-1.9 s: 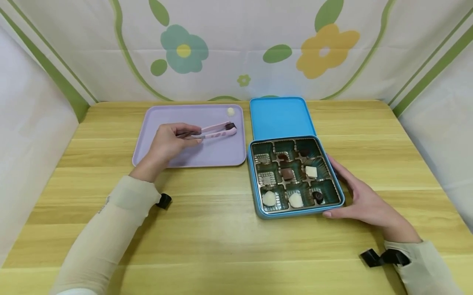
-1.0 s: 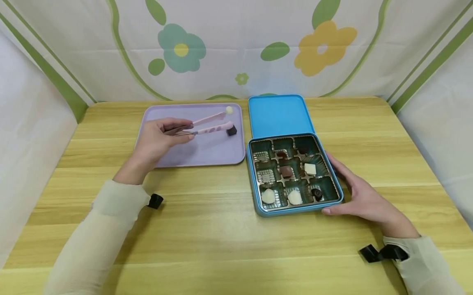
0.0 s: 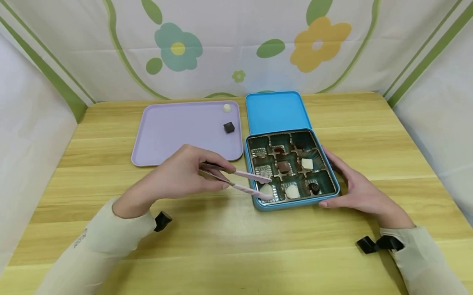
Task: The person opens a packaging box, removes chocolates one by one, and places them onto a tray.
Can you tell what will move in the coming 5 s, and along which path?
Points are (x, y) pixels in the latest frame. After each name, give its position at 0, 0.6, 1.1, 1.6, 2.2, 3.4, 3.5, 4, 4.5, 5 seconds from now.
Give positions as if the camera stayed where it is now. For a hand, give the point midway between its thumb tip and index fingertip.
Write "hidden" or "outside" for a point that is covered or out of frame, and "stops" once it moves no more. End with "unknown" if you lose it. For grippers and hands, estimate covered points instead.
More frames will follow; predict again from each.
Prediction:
pink tongs: (239, 180) (254, 182) (259, 184) (254, 182) (237, 167) (203, 147) (203, 147) (203, 145) (201, 144) (195, 141)
white heart-shaped chocolate: (266, 191) (266, 191) (272, 191) (273, 190) (269, 172) (231, 146) (231, 146) (230, 145) stops
left hand: (229, 183) (245, 183) (248, 184) (245, 185) (225, 168) (194, 150) (194, 150) (195, 148) (191, 146) (187, 144)

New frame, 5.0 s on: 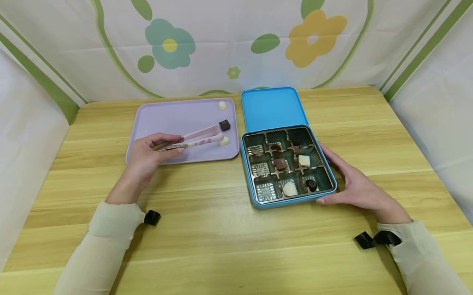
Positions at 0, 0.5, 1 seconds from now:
pink tongs: (190, 140) (181, 140) (210, 132)
left hand: (181, 144) (172, 144) (201, 135)

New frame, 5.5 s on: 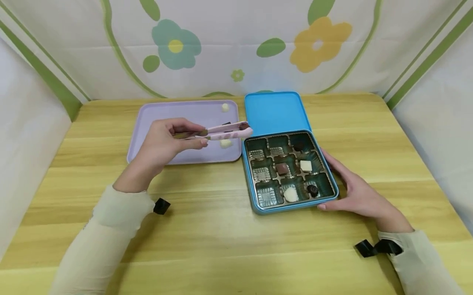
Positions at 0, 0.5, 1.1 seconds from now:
pink tongs: (214, 133) (177, 129) (189, 117)
round brown chocolate: (243, 127) (203, 118) (207, 109)
left hand: (205, 137) (170, 133) (182, 120)

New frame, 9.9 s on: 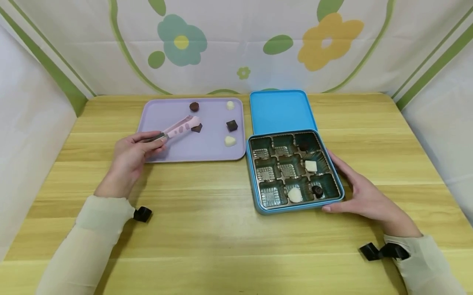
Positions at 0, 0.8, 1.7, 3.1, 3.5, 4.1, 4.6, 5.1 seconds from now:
pink tongs: (173, 131) (174, 131) (210, 138) (283, 184) (281, 183) (288, 184) (280, 180) (272, 178)
white shell-shaped chocolate: (295, 195) (295, 195) (295, 195) (295, 195) (295, 195) (298, 193) (304, 193) (304, 189)
left hand: (162, 135) (166, 135) (198, 144) (277, 183) (274, 184) (279, 178) (270, 179) (261, 178)

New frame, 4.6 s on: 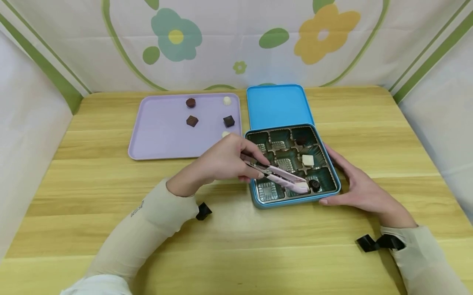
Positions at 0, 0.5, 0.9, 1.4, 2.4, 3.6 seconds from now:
pink tongs: (276, 175) (269, 173) (254, 166) (263, 173) (284, 179) (276, 175)
white shell-shaped chocolate: (301, 188) (300, 184) (290, 182) (291, 188) stops
left hand: (266, 174) (258, 173) (242, 166) (255, 175) (278, 177) (270, 177)

